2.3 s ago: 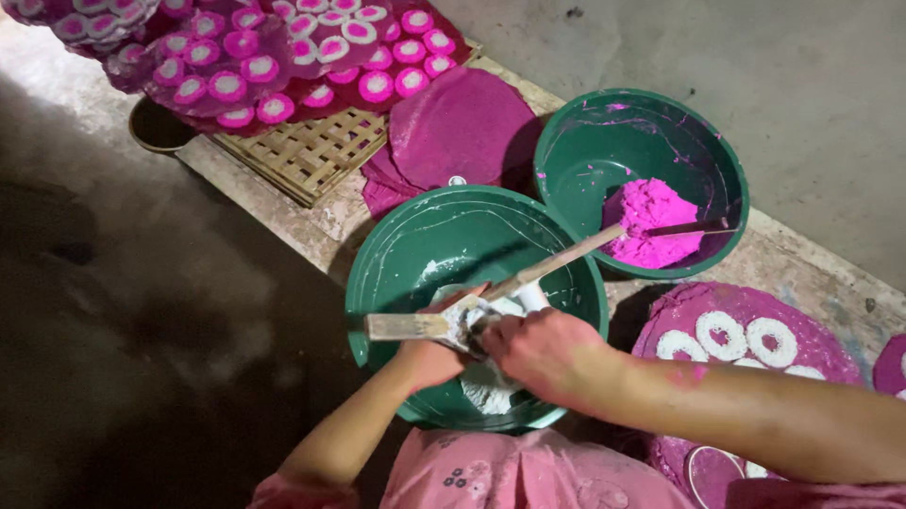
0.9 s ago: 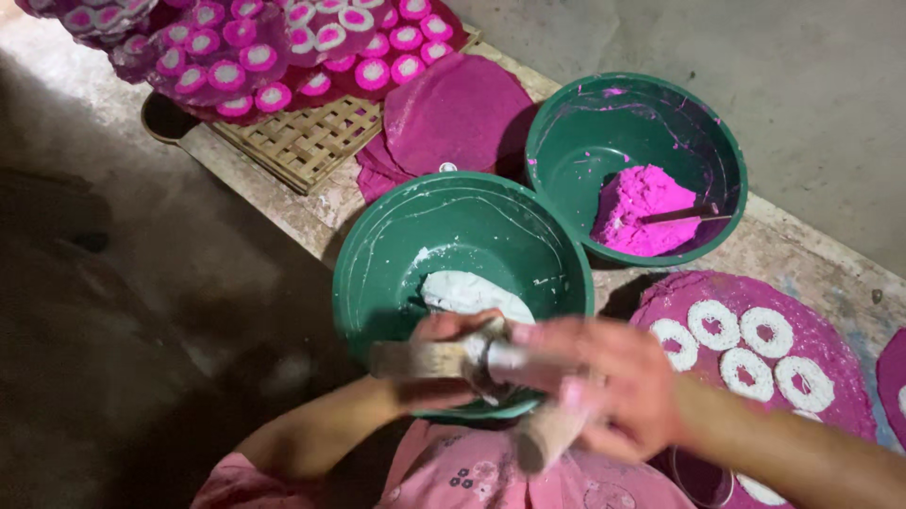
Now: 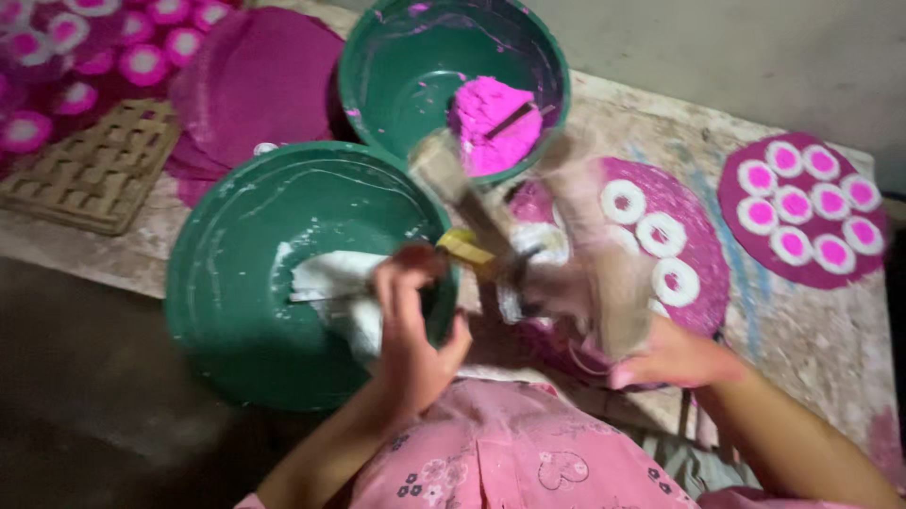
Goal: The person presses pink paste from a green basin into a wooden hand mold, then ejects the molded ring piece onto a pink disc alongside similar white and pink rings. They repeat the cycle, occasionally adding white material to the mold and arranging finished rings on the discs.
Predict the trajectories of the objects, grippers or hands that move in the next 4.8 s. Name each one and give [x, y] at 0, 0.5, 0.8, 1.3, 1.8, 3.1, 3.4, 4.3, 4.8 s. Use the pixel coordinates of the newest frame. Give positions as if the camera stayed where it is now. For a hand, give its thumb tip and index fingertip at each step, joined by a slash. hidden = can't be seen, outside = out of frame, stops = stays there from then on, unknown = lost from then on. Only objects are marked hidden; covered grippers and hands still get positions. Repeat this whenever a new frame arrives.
wooden press with white dough: [535, 269] [775, 297] [700, 296] [638, 307] [598, 301] [863, 323] [846, 363] [834, 365] [834, 365]
wooden press with pink dough: [694, 413] [694, 413] [694, 413] [694, 413] [694, 413] [694, 413] [694, 413] [778, 371] [623, 309]
thin plastic guide ring: [595, 351] [595, 351] [595, 351] [595, 351] hidden [552, 311] [506, 343] hidden hidden
pink disc with white rings: [623, 269] [600, 271] [605, 269] [613, 265] stops
left hand: [463, 323]/[440, 274] [512, 296]/[490, 255] [519, 241]/[489, 205] [520, 243]/[542, 220] [484, 235]/[501, 225] [568, 343]/[533, 286] [525, 374]/[495, 321] [526, 358]/[516, 325] [530, 197]/[566, 222]
right hand: [618, 384]/[560, 310] [776, 398]/[718, 325] [771, 369]/[686, 330] [697, 316]/[659, 358] [641, 309]/[645, 360] [839, 352]/[808, 362] [801, 377]/[869, 409] [732, 423]/[767, 409] [666, 325]/[629, 357]

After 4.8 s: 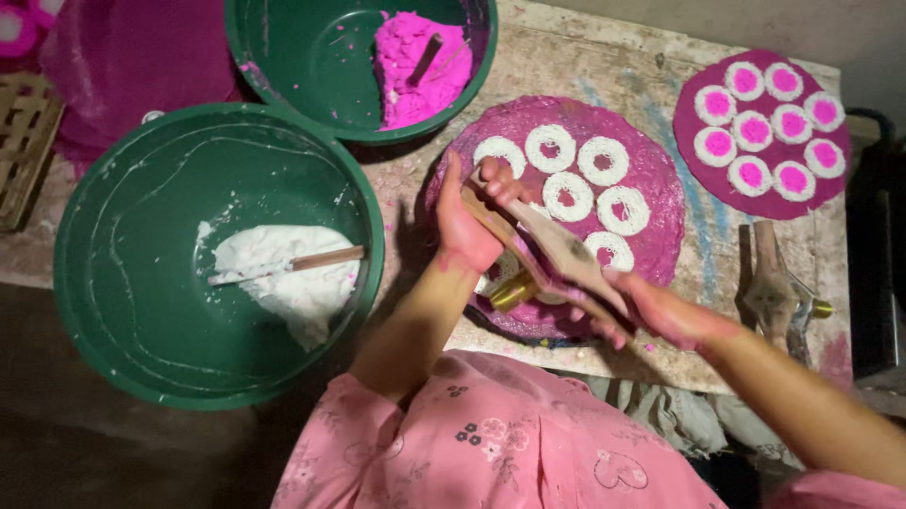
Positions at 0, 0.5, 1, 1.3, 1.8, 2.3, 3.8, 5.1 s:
wooden press with pink dough: [555, 260] [526, 245] [569, 204] [560, 196] [547, 183] [456, 414] [258, 45] outside
pink paste spatula: [423, 61] [423, 61] [423, 61] [423, 61] [423, 61] [423, 61] [419, 47] outside
left hand: [446, 147]/[487, 172] [407, 158]/[438, 187] [462, 107]/[488, 135] [471, 97]/[491, 126] [447, 114]/[496, 89] [438, 413]/[444, 380] [298, 59]/[279, 32] [295, 32]/[296, 18]
right hand: [606, 272]/[574, 308] [563, 252]/[559, 274] [615, 221]/[609, 260] [599, 210]/[601, 239] [590, 203]/[564, 209] [503, 406]/[505, 308] [459, 47]/[454, 46] [457, 9]/outside

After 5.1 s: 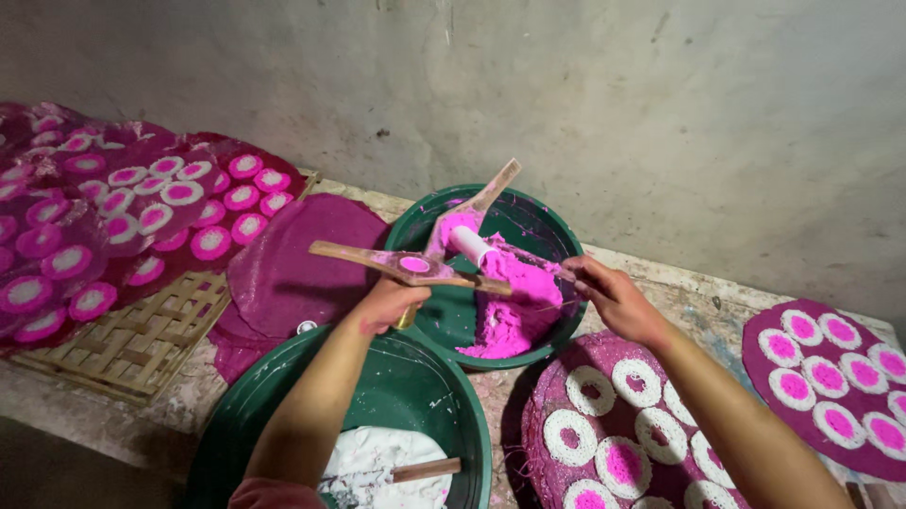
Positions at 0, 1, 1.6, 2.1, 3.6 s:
wooden press with pink dough: [422, 260] [426, 274] [453, 304] [457, 306] [454, 292]
pink paste spatula: [535, 263] [538, 282] hidden hidden [506, 275]
left hand: [443, 284]/[444, 274] [443, 300]/[447, 293] [477, 291]/[457, 264] [480, 298]/[441, 263] [471, 285]/[462, 247]
right hand: [572, 281]/[553, 261] [554, 288]/[536, 282] [516, 300]/[519, 301] [526, 348]/[525, 343] [559, 285]/[545, 273]

